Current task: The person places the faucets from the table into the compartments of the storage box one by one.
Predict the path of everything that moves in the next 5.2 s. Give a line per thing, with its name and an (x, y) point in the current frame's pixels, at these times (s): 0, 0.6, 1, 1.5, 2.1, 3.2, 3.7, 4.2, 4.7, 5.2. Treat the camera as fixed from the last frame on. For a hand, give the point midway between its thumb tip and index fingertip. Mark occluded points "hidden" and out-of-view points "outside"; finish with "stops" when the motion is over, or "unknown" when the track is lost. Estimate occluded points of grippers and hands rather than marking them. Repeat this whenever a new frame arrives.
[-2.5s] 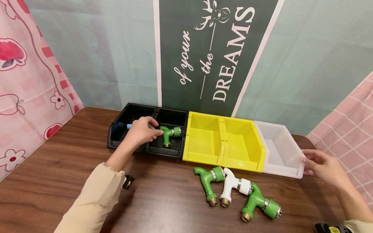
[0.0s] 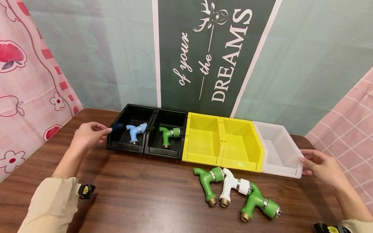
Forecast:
right hand: (306, 157) (305, 156) (305, 157) (306, 157) (306, 157) (306, 159) (301, 163) (294, 171) (290, 178) (284, 187)

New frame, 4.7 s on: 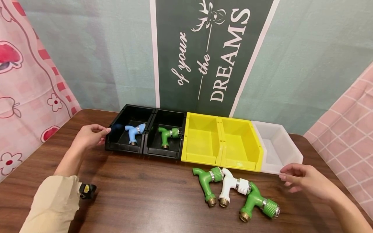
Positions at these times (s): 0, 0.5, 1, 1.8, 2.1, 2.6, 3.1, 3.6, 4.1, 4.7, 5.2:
green faucet: (256, 201) (256, 201) (256, 201) (256, 201) (257, 201) (257, 200) (258, 195) (258, 191) stops
right hand: (289, 178) (283, 187) (282, 194) (278, 201) (276, 205) (276, 205) (277, 198) (278, 193) (279, 193) (279, 191) (280, 188)

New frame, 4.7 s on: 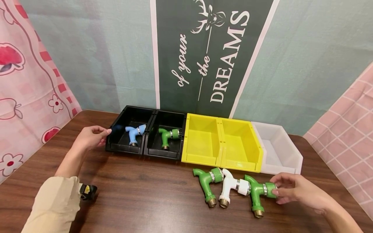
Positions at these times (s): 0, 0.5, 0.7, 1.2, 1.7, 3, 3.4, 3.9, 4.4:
green faucet: (258, 190) (259, 189) (259, 189) (260, 190) (263, 188) (268, 184) (271, 181) (275, 179) (281, 174)
right hand: (279, 191) (279, 188) (280, 188) (282, 186) (284, 184) (289, 180) (292, 177) (296, 174) (305, 169)

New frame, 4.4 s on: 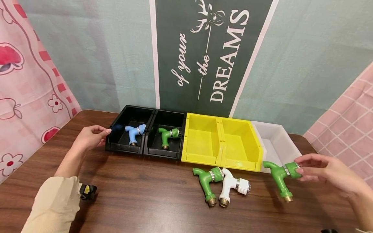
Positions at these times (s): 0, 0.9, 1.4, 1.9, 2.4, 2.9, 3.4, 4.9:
green faucet: (281, 173) (286, 162) (285, 157) (283, 154) (280, 147) (278, 140) (274, 140) (267, 147)
right hand: (305, 168) (311, 158) (308, 152) (305, 148) (302, 142) (300, 135) (294, 135) (280, 142)

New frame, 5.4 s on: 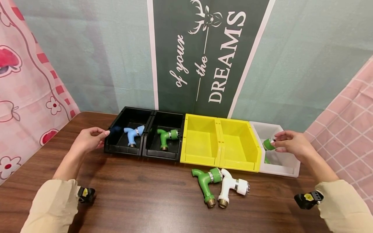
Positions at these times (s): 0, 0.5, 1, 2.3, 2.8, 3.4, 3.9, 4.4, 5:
right hand: (278, 141) (281, 141) (284, 142) (283, 144) (281, 146) (275, 149) (267, 156) (259, 164) (255, 174)

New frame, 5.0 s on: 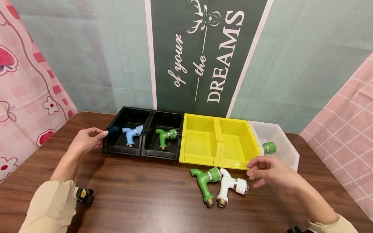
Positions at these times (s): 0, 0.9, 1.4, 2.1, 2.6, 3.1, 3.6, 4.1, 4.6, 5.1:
right hand: (254, 174) (247, 185) (247, 186) (248, 183) (250, 181) (253, 179) stops

